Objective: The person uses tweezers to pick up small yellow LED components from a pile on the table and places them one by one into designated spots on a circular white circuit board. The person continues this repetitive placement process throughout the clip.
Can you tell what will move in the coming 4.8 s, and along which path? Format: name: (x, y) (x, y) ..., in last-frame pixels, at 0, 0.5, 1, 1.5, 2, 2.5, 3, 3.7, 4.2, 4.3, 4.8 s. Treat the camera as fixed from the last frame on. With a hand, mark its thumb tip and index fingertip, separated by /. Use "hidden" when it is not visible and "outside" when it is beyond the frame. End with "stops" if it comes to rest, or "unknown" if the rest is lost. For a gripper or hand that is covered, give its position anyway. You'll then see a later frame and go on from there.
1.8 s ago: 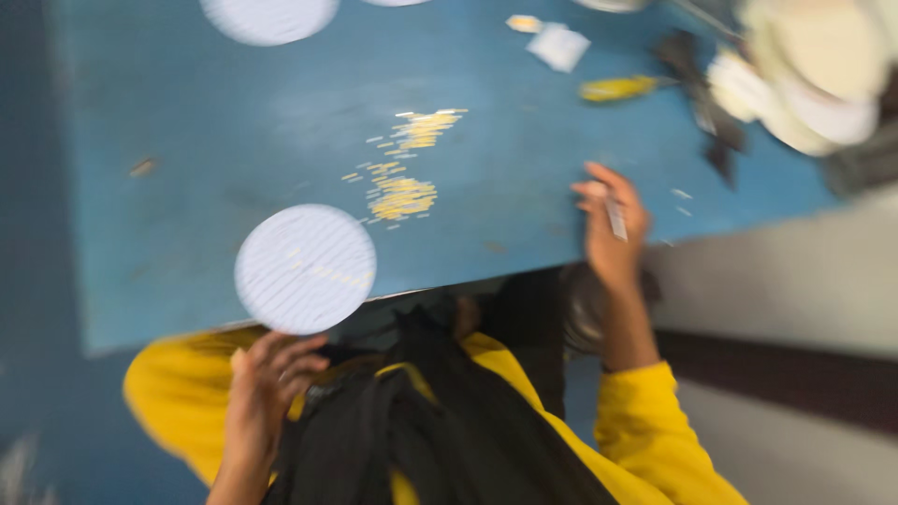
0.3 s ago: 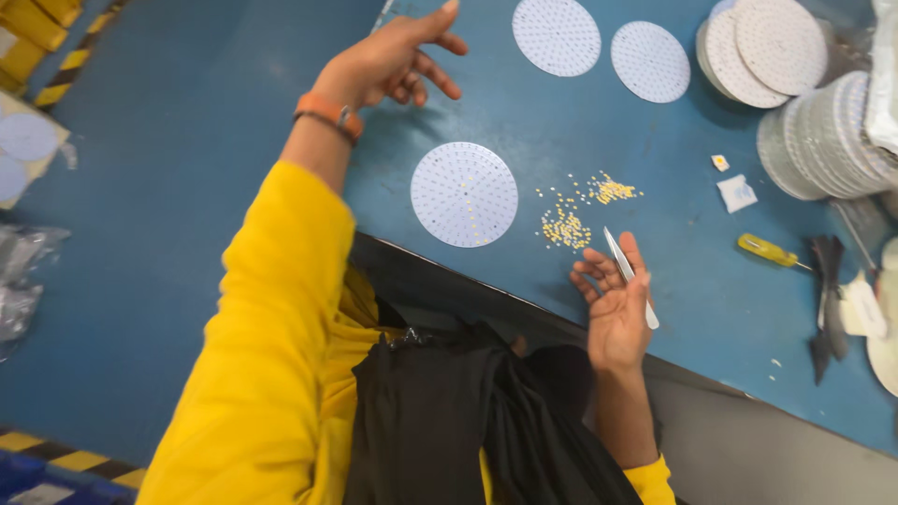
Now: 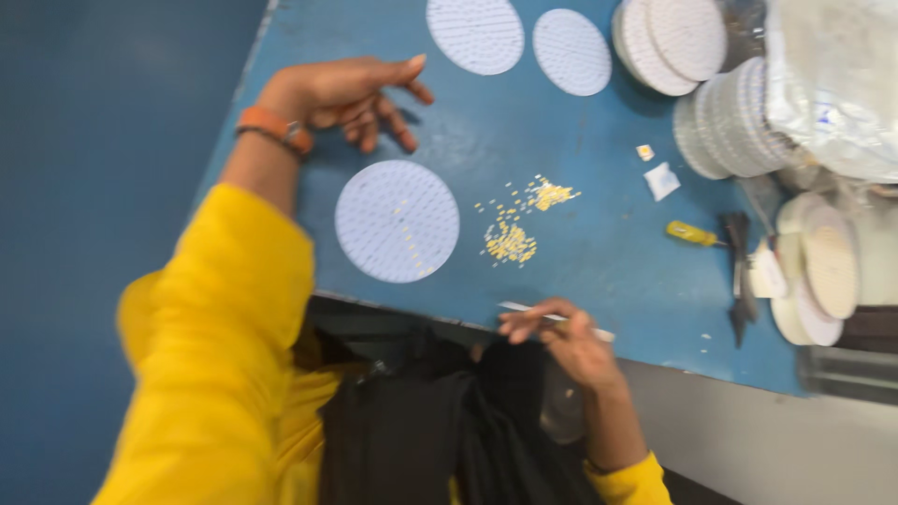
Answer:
metal tweezers: (557, 320) (644, 183) (620, 249) (549, 339) (544, 321) (516, 335) (487, 297) (533, 292) (523, 292) (522, 291) (490, 307)
round white circuit board: (397, 220) (397, 220) (397, 220) (412, 233) (404, 239) (399, 242) (390, 256) (398, 259) (402, 259) (400, 258) (394, 255)
pile of small yellow LEDs: (521, 224) (566, 206) (524, 227) stops
left hand: (420, 64)/(427, 96) (459, 88)/(453, 124) (464, 112)/(459, 144) (464, 130)/(455, 158) (464, 140)/(456, 168) (472, 140)/(461, 166) (479, 160)/(467, 186) (474, 168)/(463, 190) (474, 172)/(464, 193) (476, 169)/(465, 191) (476, 168)/(463, 185)
right hand: (578, 312)/(526, 308) (658, 174)/(630, 159) (631, 266)/(618, 222) (525, 334)/(531, 320) (522, 307)/(529, 298) (490, 318)/(500, 312) (456, 297)/(462, 279) (507, 275)/(513, 271) (499, 281)/(505, 272) (499, 281)/(505, 272) (461, 306)/(464, 290)

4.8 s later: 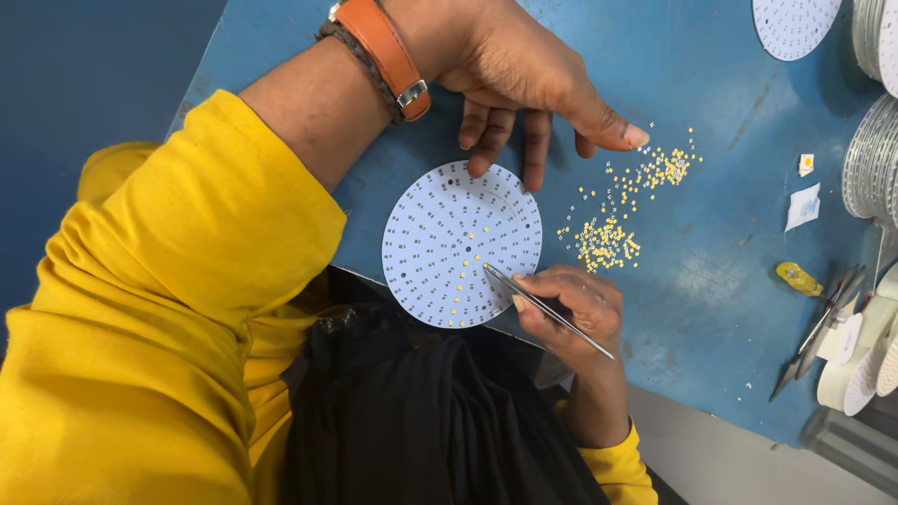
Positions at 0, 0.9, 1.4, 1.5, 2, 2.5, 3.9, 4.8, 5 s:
metal tweezers: (550, 311) (595, 302) (559, 316) (556, 316) (596, 296) (591, 293) (639, 284) (619, 263) (661, 285)
left hand: (632, 152)/(571, 134) (618, 152)/(570, 138) (629, 157)/(573, 133) (626, 155)/(573, 134) (611, 145)/(575, 129) (608, 149)/(565, 136) (613, 156)/(568, 146) (614, 166)/(560, 157) (614, 163)/(554, 159)
right hand: (513, 296)/(523, 278) (567, 278)/(577, 267) (525, 303)/(535, 286) (523, 302)/(532, 285) (571, 268)/(581, 262) (564, 267)/(576, 256) (614, 247)/(622, 246) (594, 241)/(606, 229) (649, 266)/(640, 261)

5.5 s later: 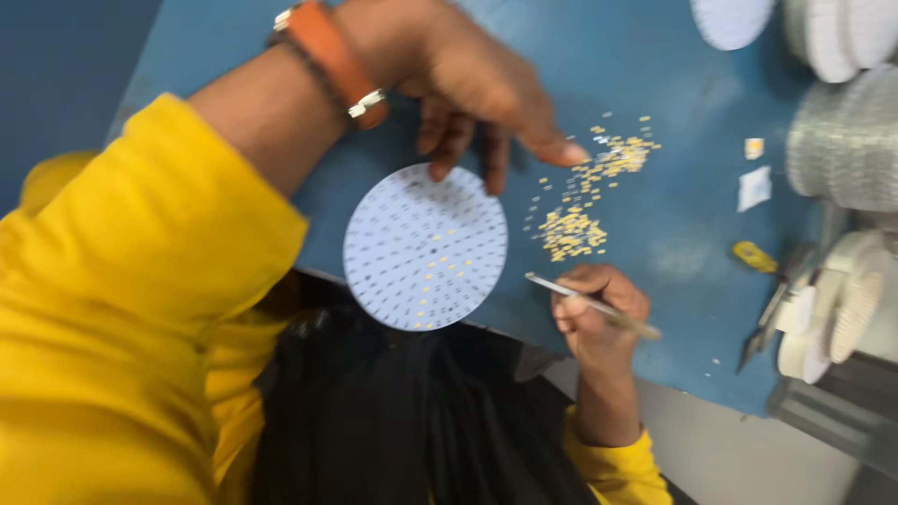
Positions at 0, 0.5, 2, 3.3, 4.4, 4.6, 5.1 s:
metal tweezers: (592, 304) (548, 308) (588, 244) (552, 300) (581, 297) (557, 321) (554, 310)
left hand: (571, 166)/(539, 137) (581, 178)/(541, 142) (565, 186)/(522, 176) (563, 183)/(532, 148) (547, 179)/(518, 153) (552, 174)/(521, 144) (548, 175)/(522, 152)
right hand: (570, 295)/(572, 286) (513, 295)/(523, 284) (560, 218)/(573, 210) (519, 293)/(525, 277) (555, 274)/(566, 268) (524, 307)/(535, 296) (521, 304)/(527, 290)

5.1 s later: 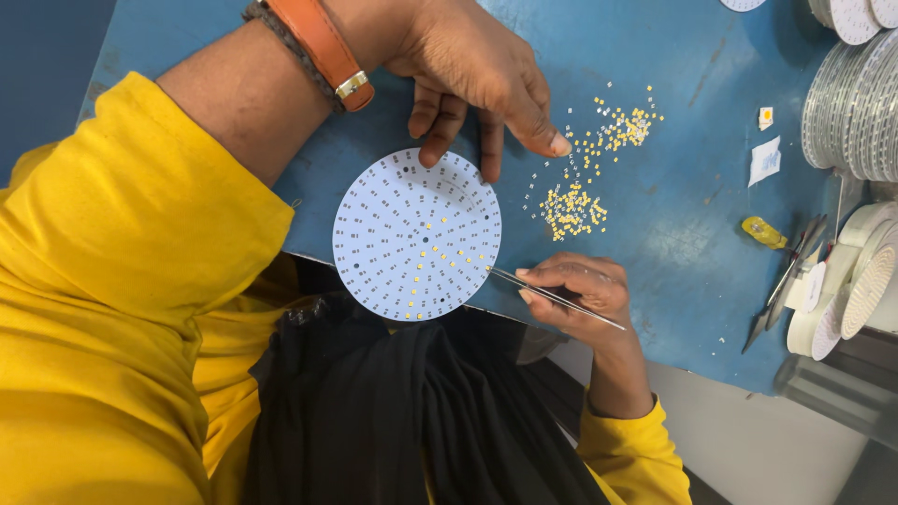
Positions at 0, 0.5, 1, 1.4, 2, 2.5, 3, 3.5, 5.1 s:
metal tweezers: (558, 299) (588, 269) (578, 268) (570, 279) (568, 284) (591, 282) (593, 282) (542, 315) (597, 248)
right hand: (525, 292)/(530, 278) (562, 246)/(571, 235) (549, 249)/(564, 233) (536, 276)/(540, 260) (535, 279)/(541, 262) (566, 260)/(578, 250) (566, 260)/(577, 250) (509, 300)/(520, 284) (577, 255)/(572, 231)

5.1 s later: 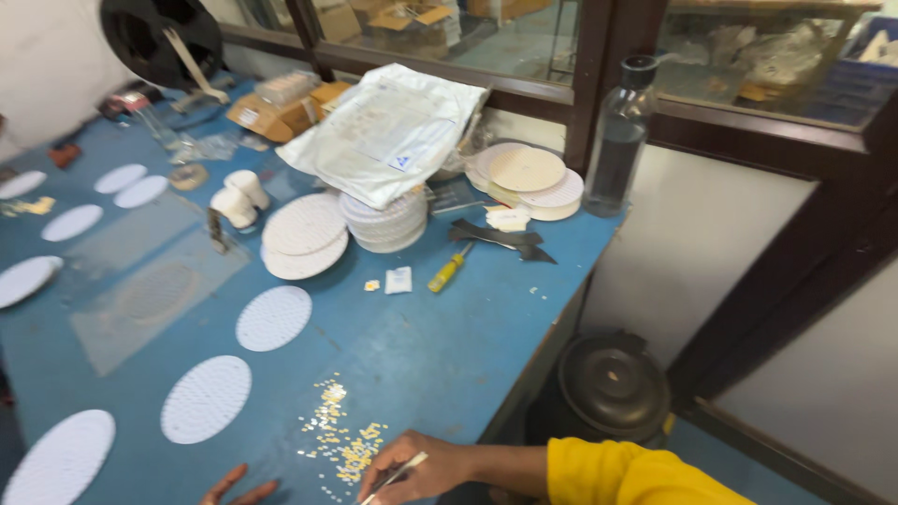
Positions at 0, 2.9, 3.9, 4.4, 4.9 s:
metal tweezers: (394, 478) outside (428, 416) (392, 461) (367, 439)
pile of small yellow LEDs: (344, 435) (344, 435) (344, 435) (344, 435) (324, 419)
right hand: outside/(371, 502) outside (412, 419)/(402, 419) (396, 446)/(378, 455) (362, 441)/(360, 449)

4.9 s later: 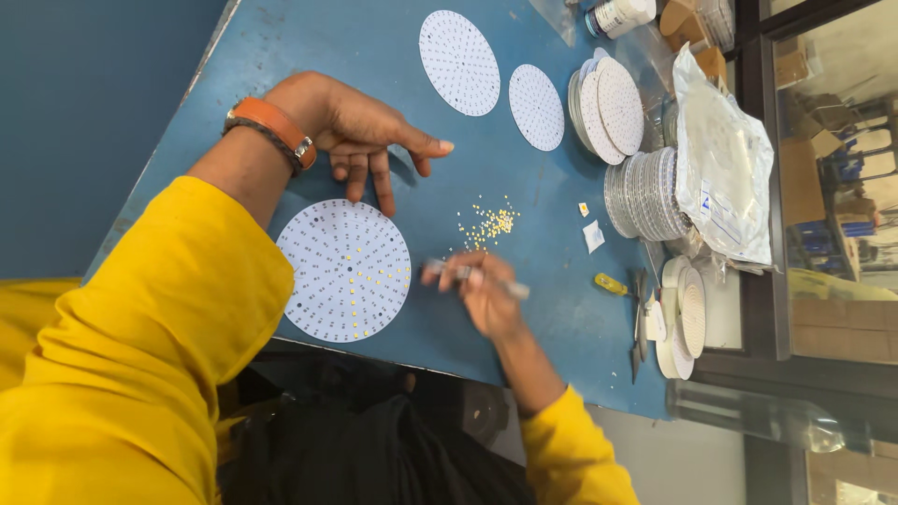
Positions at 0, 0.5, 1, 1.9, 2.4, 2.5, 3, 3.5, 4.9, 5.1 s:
metal tweezers: (478, 278) (536, 219) (477, 352) (536, 223) (517, 315) (502, 340) (472, 338) (467, 331) (473, 364) (473, 359)
pile of small yellow LEDs: (488, 229) (492, 231) (449, 254) (470, 237) (442, 241) stops
left hand: (449, 152)/(417, 170) (452, 145)/(417, 162) (439, 186)/(406, 186) (435, 180)/(401, 184) (436, 198)/(402, 199) (438, 202)/(404, 202) (440, 209)/(409, 210) (439, 212)/(406, 213) (422, 196)/(389, 195) (372, 159)/(346, 151)
right hand: (479, 276)/(456, 271) (534, 206)/(519, 191) (467, 341)/(467, 322) (534, 217)/(516, 200) (512, 313)/(495, 292) (500, 332)/(488, 313) (466, 352)/(445, 341) (468, 320)/(458, 301) (452, 353)/(457, 343) (451, 349)/(453, 339)

